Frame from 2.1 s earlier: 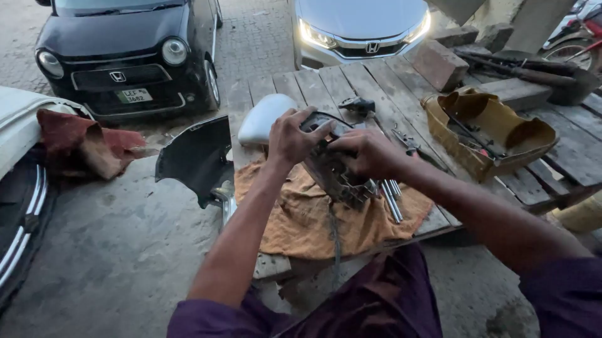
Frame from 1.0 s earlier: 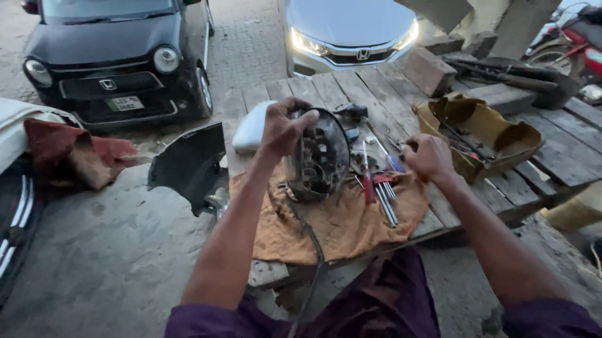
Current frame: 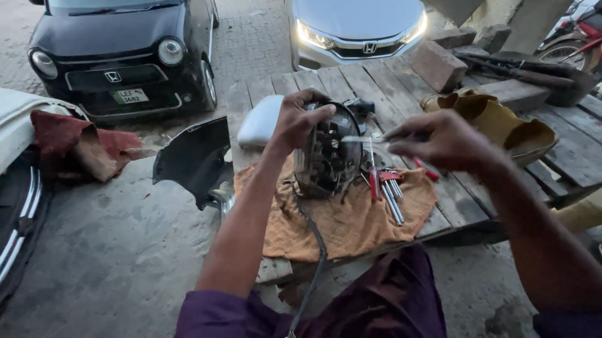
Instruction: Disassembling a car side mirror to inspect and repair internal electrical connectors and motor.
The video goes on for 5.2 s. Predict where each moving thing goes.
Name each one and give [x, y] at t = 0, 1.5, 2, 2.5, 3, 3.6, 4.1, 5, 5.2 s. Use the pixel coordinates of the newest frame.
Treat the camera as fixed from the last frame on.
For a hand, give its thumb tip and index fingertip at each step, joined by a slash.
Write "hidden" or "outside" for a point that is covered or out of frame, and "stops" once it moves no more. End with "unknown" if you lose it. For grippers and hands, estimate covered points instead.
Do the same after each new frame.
black side mirror housing: [328, 150] [328, 152] [331, 149] [330, 155] [328, 154] [326, 150] [322, 143] [307, 146] [307, 154]
blue-handled screwdriver: [378, 140] [363, 146] [365, 134] [350, 130] [357, 131] [357, 141] [325, 160] [367, 161] [370, 151]
left hand: [337, 108]/[332, 100] [339, 110]/[335, 102] [346, 112]/[344, 103] [344, 113]/[344, 104] [342, 110]/[340, 102] [331, 105]/[328, 100] [323, 101]/[320, 95] [285, 103]/[283, 101] [275, 109]/[273, 110]
right hand: [392, 155]/[386, 140] [363, 154]/[359, 155] [363, 145]/[354, 142] [353, 134]/[348, 137] [361, 135]/[354, 137] [378, 146]/[368, 141] [330, 169]/[337, 156] [347, 166]/[353, 163] [355, 147]/[359, 141]

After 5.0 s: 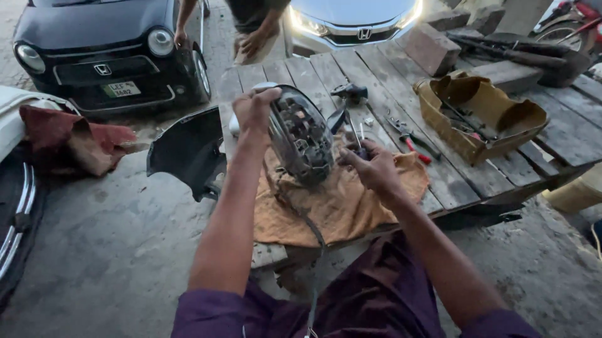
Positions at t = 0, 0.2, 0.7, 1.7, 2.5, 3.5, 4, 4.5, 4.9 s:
black side mirror housing: [300, 134] [300, 142] [304, 143] [307, 129] [285, 126] [305, 133] [318, 128] [334, 131] [334, 137]
mirror motor assembly with white plate and cable: hidden hidden hidden [345, 131] [334, 138] [345, 151] [367, 163] [372, 171] [373, 180]
blue-handled screwdriver: [358, 146] [361, 136] [350, 120] hidden [362, 106] hidden hidden hidden [331, 105]
left hand: [277, 91]/[275, 90] [267, 97]/[264, 99] [263, 100]/[270, 104] [263, 95]/[284, 97] [275, 102]/[289, 105] [286, 105]/[300, 110] [295, 108]/[309, 109] [318, 100]/[304, 124] [340, 103]/[322, 119]
right hand: [340, 153]/[346, 150] [348, 134]/[352, 127] [344, 139]/[340, 125] [336, 145]/[337, 130] [343, 126]/[352, 131] [326, 147]/[333, 133] [355, 140]/[355, 143] [372, 132]/[372, 131] [337, 120]/[338, 108]

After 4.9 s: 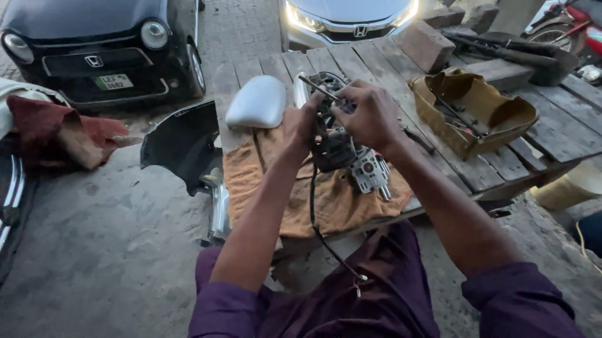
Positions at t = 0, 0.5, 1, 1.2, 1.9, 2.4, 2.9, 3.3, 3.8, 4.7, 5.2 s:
black side mirror housing: [329, 127] [325, 122] [300, 100] [286, 92] [281, 109] [295, 122] [294, 141] [294, 148] [255, 87] [309, 93] [303, 92]
mirror motor assembly with white plate and cable: [367, 169] [367, 169] [366, 158] [368, 158] [374, 153] [382, 176] [382, 176] [375, 168] [378, 151] [367, 144] [367, 144]
blue-handled screwdriver: [327, 94] [352, 98] [372, 101] [391, 98] [395, 98] [329, 126] [317, 138] [359, 112] [406, 82] [366, 115] [366, 118]
orange cloth: [318, 190] [318, 190] [318, 190] [318, 190] [318, 190] [318, 190] [318, 190] [318, 190] [318, 190] [318, 190] [316, 178]
left hand: [336, 92]/[318, 109] [310, 86]/[310, 102] [294, 97]/[312, 97] [298, 100]/[317, 104] [239, 116]/[260, 125] [273, 79]/[290, 102] [293, 99]/[280, 118] [273, 136]/[272, 136] [235, 84]/[239, 92] [296, 82]/[284, 96] [264, 152]/[266, 150]
right hand: [333, 109]/[334, 97] [351, 98]/[351, 88] [350, 112]/[351, 111] [366, 103]/[367, 102] [386, 113]/[387, 114] [324, 144]/[320, 134] [326, 147]/[325, 144] [351, 125]/[349, 122] [386, 98]/[393, 92] [367, 121]/[367, 124] [369, 126]/[368, 121]

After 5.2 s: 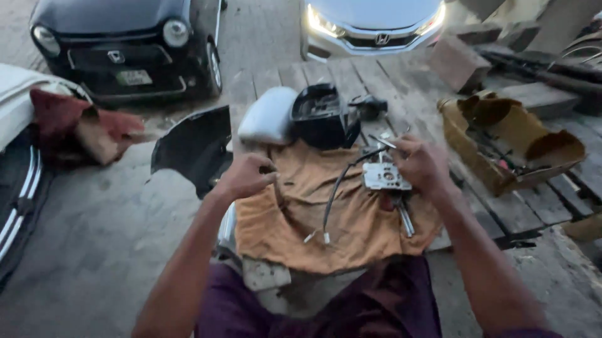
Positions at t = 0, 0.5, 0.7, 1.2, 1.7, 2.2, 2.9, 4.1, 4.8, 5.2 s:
blue-handled screwdriver: [388, 144] [388, 143] [388, 144] [382, 138] [374, 113] [371, 119] [372, 119] [382, 117] [419, 106] [406, 99]
small metal clip: hidden hidden hidden [332, 131] [342, 116] [342, 116] [341, 117] [352, 119] [408, 122] hidden
left hand: [276, 174]/[278, 171] [285, 208]/[277, 199] [284, 206]/[278, 197] [335, 129]/[336, 121] [342, 119]/[343, 116] [339, 120]/[339, 117] [338, 120]/[338, 118] [319, 115]/[321, 109] [325, 125]/[317, 112] [339, 136]/[324, 121]
right hand: [391, 153]/[389, 147] [392, 151]/[389, 145] [391, 152]/[389, 146] [380, 147]/[381, 140] [345, 112]/[347, 112] [346, 119]/[347, 121] [342, 119]/[345, 120] [352, 122]/[357, 116] [413, 122]/[415, 121] [380, 93]/[385, 106]

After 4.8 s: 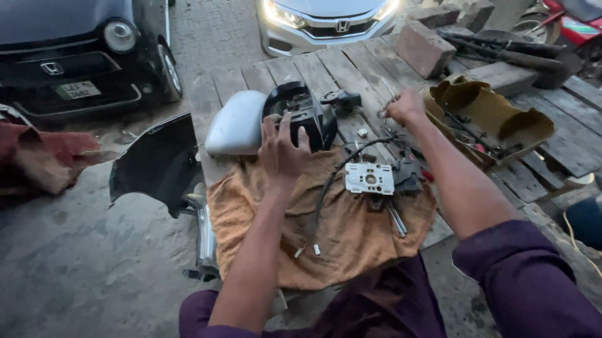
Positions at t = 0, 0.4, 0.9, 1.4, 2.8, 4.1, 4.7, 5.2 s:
black side mirror housing: [299, 115] [300, 112] [320, 92] [330, 102] [286, 128] stops
mirror motor assembly with white plate and cable: [380, 178] [380, 178] [380, 178] [380, 178] [380, 197] [351, 147] [354, 146] [341, 163]
blue-handled screwdriver: [391, 96] [379, 91] [354, 82] [365, 103] [429, 110] [385, 115] [386, 100] hidden
left hand: [301, 129]/[290, 116] [316, 139]/[299, 125] [325, 129]/[311, 120] [309, 120]/[301, 107] [380, 177]/[379, 155] [371, 164]/[345, 127] [356, 162]/[343, 133] [329, 146]/[328, 151]
right hand: [387, 112]/[389, 111] [353, 88]/[360, 101] [338, 93]/[346, 101] [340, 104]/[347, 113] [406, 110]/[405, 136] [390, 99]/[376, 111] [392, 97]/[386, 116] [367, 117]/[362, 108]

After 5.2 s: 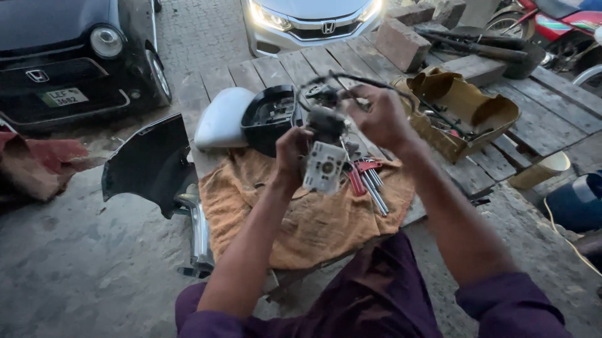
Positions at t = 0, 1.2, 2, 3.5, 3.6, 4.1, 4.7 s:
mirror motor assembly with white plate and cable: [324, 148] [317, 150] [320, 151] [321, 151] [319, 152] [330, 168] [330, 156]
blue-handled screwdriver: hidden [364, 120] [347, 149] [348, 153] [348, 155] [382, 113] hidden
left hand: [312, 133]/[312, 139] [312, 119]/[316, 129] [324, 127]/[322, 124] [318, 121]/[322, 120] [313, 125]/[316, 122] [340, 165]/[345, 146] [347, 154]/[341, 138]
right hand: [345, 103]/[340, 95] [337, 133]/[344, 131] [337, 146]/[344, 130] [340, 141]/[341, 147] [339, 139]/[338, 147] [356, 69]/[360, 82] [309, 132]/[325, 125]

